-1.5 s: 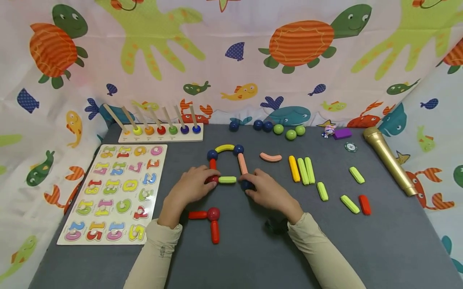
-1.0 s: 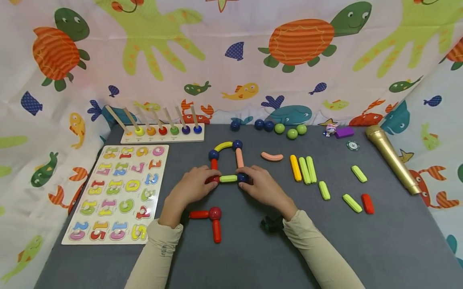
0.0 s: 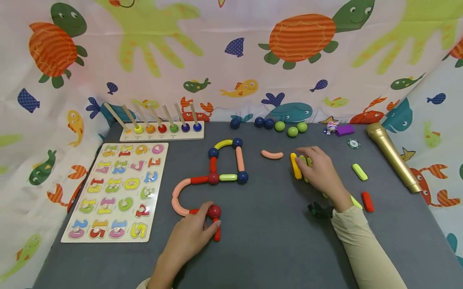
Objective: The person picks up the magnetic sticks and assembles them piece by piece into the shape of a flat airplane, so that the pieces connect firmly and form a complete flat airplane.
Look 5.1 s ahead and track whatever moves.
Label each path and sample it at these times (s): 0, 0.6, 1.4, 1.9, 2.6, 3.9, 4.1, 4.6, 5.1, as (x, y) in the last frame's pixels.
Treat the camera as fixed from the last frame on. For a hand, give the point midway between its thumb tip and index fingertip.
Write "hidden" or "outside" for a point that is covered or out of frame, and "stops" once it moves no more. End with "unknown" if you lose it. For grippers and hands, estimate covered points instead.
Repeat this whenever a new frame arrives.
dark blue magnetic ball: (234, 124) (233, 126) (227, 227) (218, 247) (217, 246) (217, 246) (217, 246) (217, 246) (218, 242)
curved pink magnetic stick: (272, 155) (272, 155) (272, 155) (272, 155) hidden (264, 164) (257, 177) (231, 257) (230, 245)
left hand: (220, 214) (218, 212) (218, 210) (218, 209) (222, 214) (225, 227) (225, 225) stops
right hand: (296, 155) (233, 128) (230, 224) (223, 244) (250, 136) (268, 165) (263, 180) (241, 247) (243, 175)

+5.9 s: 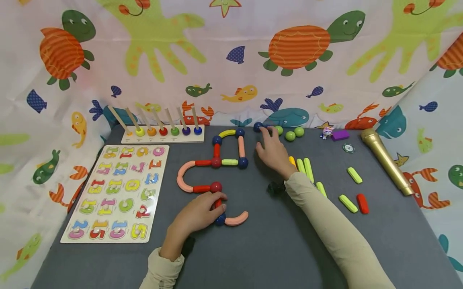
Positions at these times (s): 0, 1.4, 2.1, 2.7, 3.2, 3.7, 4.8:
curved pink magnetic stick: (237, 220) (244, 215) (245, 215) (245, 216) hidden hidden hidden
dark blue magnetic ball: (268, 130) (252, 205) (250, 209) stops
long yellow magnetic stick: (292, 161) (292, 161) (288, 163) (262, 183) (250, 193) stops
dark blue magnetic ball: (258, 127) (258, 127) (258, 127) (258, 127) (258, 127) (258, 125) (246, 176)
left hand: (228, 202) (244, 222) (243, 219) (245, 221) (246, 220) (258, 214) (256, 215)
right hand: (260, 136) (255, 200) (289, 168) (264, 189) (256, 185) (256, 131) (279, 165)

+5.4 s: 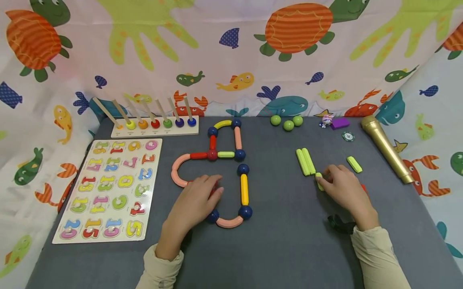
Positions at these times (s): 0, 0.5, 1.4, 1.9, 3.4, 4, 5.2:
long yellow magnetic stick: (245, 189) (245, 189) (243, 194) (245, 204) (253, 211) stops
dark blue magnetic ball: (243, 169) (243, 169) (241, 176) (240, 180) stops
short green magnetic stick: (320, 181) (313, 181) (225, 180) (227, 180) hidden hidden hidden
long green magnetic stick: (302, 162) (302, 162) (302, 162) (302, 162) (263, 158) (258, 152) (258, 152)
long green magnetic stick: (309, 161) (309, 161) (309, 161) (309, 161) (309, 161) hidden (262, 177)
left hand: (225, 185) (219, 185) (218, 182) (219, 181) (251, 193) stops
right hand: (318, 178) (313, 185) (234, 177) (236, 181) (270, 159) (301, 152) (268, 170)

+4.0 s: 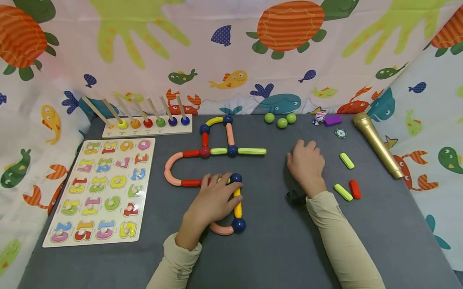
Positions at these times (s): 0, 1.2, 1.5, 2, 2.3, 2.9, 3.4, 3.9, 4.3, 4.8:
green magnetic ball: (282, 123) (282, 123) (282, 123) (282, 123) (282, 123) (271, 152) (270, 164) stops
short green magnetic stick: (343, 192) (343, 192) (343, 192) (343, 192) (343, 192) (343, 192) (343, 192) (332, 187) (324, 183) (282, 158)
left hand: (245, 192) (245, 193) (247, 193) (263, 188) (263, 189) (260, 187) stops
right hand: (294, 150) (262, 168) (295, 160) (299, 145) (281, 128) (266, 154) (268, 163) (321, 171) (318, 174) (297, 147)

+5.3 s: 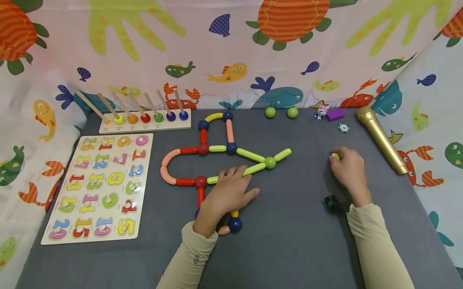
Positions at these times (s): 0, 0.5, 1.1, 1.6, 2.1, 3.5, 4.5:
short green magnetic stick: (336, 157) (286, 160) (277, 157) stops
green magnetic ball: (270, 112) (270, 112) (270, 112) (270, 112) (273, 124) (278, 142) (287, 153)
green magnetic ball: (292, 112) (292, 112) (292, 112) (292, 112) (292, 112) (292, 112) (295, 122)
right hand: (332, 153) (292, 159) (279, 155) (276, 116) (271, 123) (274, 141) (289, 123)

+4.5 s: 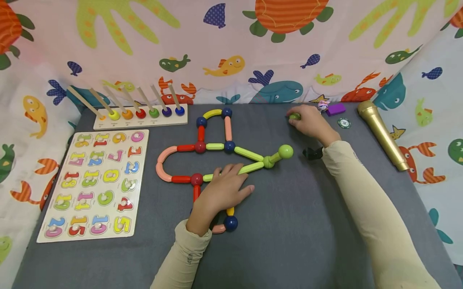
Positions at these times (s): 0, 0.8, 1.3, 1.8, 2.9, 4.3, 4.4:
green magnetic ball: (286, 152) (286, 152) (286, 152) (286, 152) (286, 152) (288, 141) (287, 140)
green magnetic ball: (294, 117) (296, 154) stops
short red magnetic stick: (358, 182) (358, 182) (358, 182) hidden (310, 149) (299, 143) (299, 141)
right hand: (288, 118) (296, 142) (297, 145) (318, 143) (305, 150) (292, 144) (291, 141)

